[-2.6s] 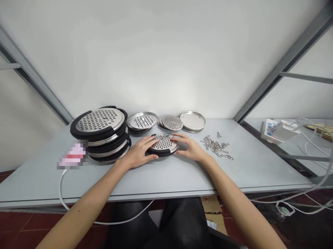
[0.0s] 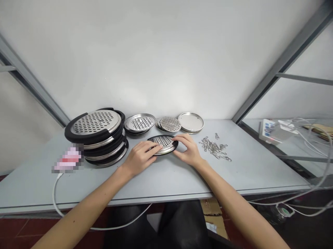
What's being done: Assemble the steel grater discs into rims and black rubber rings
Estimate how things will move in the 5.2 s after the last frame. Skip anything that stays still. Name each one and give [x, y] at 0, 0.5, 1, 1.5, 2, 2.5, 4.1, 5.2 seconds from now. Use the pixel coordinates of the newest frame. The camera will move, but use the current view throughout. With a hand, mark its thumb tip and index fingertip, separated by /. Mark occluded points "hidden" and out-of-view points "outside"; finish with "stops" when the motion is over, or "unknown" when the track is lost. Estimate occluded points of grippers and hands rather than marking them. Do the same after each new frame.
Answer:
round steel grater with black rubber edge: [162, 145] [165, 141] [130, 130] [88, 117] [91, 118] [92, 118] [88, 118] [88, 118]
left hand: [154, 154]/[163, 148] [154, 150]/[161, 140] unknown
right hand: [174, 147]/[171, 140] [194, 136]/[191, 127] [193, 132]/[186, 130] [185, 134]/[180, 135] [186, 133]/[180, 136] [185, 133]/[178, 135] [181, 136]/[178, 139] [174, 143]/[172, 144]

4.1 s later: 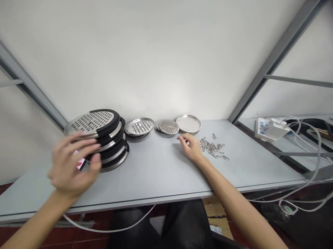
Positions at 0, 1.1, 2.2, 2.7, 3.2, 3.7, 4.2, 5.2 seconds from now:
plain rimmed steel tray: [188, 123] [188, 123] [188, 123] [188, 123] [189, 121] [188, 121] [181, 121] [161, 150]
left hand: [109, 157]/[110, 152] [161, 152]/[162, 149] [158, 153]/[160, 149] [158, 153]/[160, 149] [158, 154]/[160, 149] [158, 152]/[160, 149] [154, 147]/[158, 146] [158, 149]/[158, 143]
right hand: [180, 137]/[177, 141] [174, 145]/[171, 146] [185, 139]/[185, 129] [187, 131]/[186, 131] [191, 128]/[189, 127] [192, 127]/[190, 125] [199, 121]/[192, 121] [173, 157]/[170, 155]

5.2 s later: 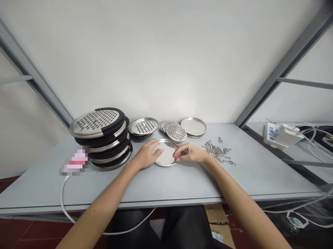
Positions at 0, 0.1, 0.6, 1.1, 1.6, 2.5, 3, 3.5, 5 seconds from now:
flat perforated steel disc: [176, 133] [176, 133] [176, 133] [177, 132] [184, 128] [178, 131] [168, 143] [168, 142] [168, 148]
left hand: [162, 150]/[162, 144] [162, 153]/[162, 145] [164, 157]/[162, 148] [162, 155]/[162, 149] [163, 155]/[163, 150] [162, 156]/[162, 142] [158, 145]/[160, 143] [157, 146]/[159, 147] [161, 155]/[161, 155]
right hand: [177, 159]/[174, 158] [176, 151]/[174, 152] [182, 143]/[182, 133] [185, 139]/[183, 132] [192, 133]/[190, 129] [187, 134]/[186, 130] [180, 142]/[177, 139] [180, 143]/[178, 139] [181, 142]/[177, 142]

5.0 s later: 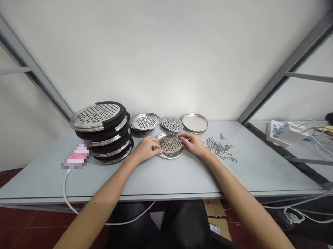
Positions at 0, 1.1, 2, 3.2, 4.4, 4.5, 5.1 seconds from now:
plain rimmed steel tray: [170, 146] [168, 145] [168, 146] [169, 146] [174, 153] stops
flat perforated steel disc: [170, 143] [168, 145] [168, 146] [169, 146] [173, 152] stops
left hand: [162, 150]/[162, 151] [162, 158]/[160, 153] [164, 158]/[163, 137] [163, 150]/[160, 140] [167, 170]/[168, 142] stops
right hand: [182, 138]/[178, 137] [178, 142]/[177, 140] [176, 143]/[174, 141] [180, 140]/[175, 137] [176, 143]/[172, 140] stops

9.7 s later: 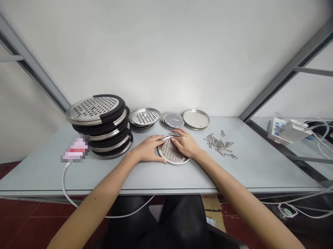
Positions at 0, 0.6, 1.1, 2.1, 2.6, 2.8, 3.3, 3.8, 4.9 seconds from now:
left hand: [166, 165]/[167, 142] [166, 165]/[168, 142] [164, 160]/[164, 138] [164, 147]/[164, 136] [159, 136]/[157, 127] [159, 136]/[155, 126] [156, 133]/[155, 123] [155, 132]/[158, 123] [159, 136]/[161, 127]
right hand: [172, 139]/[169, 141] [173, 138]/[169, 140] [180, 133]/[176, 135] [179, 136]/[176, 138] [179, 136]/[176, 138] [179, 137]/[176, 138] [178, 137]/[175, 138] [178, 137]/[175, 138] [172, 131]/[170, 117]

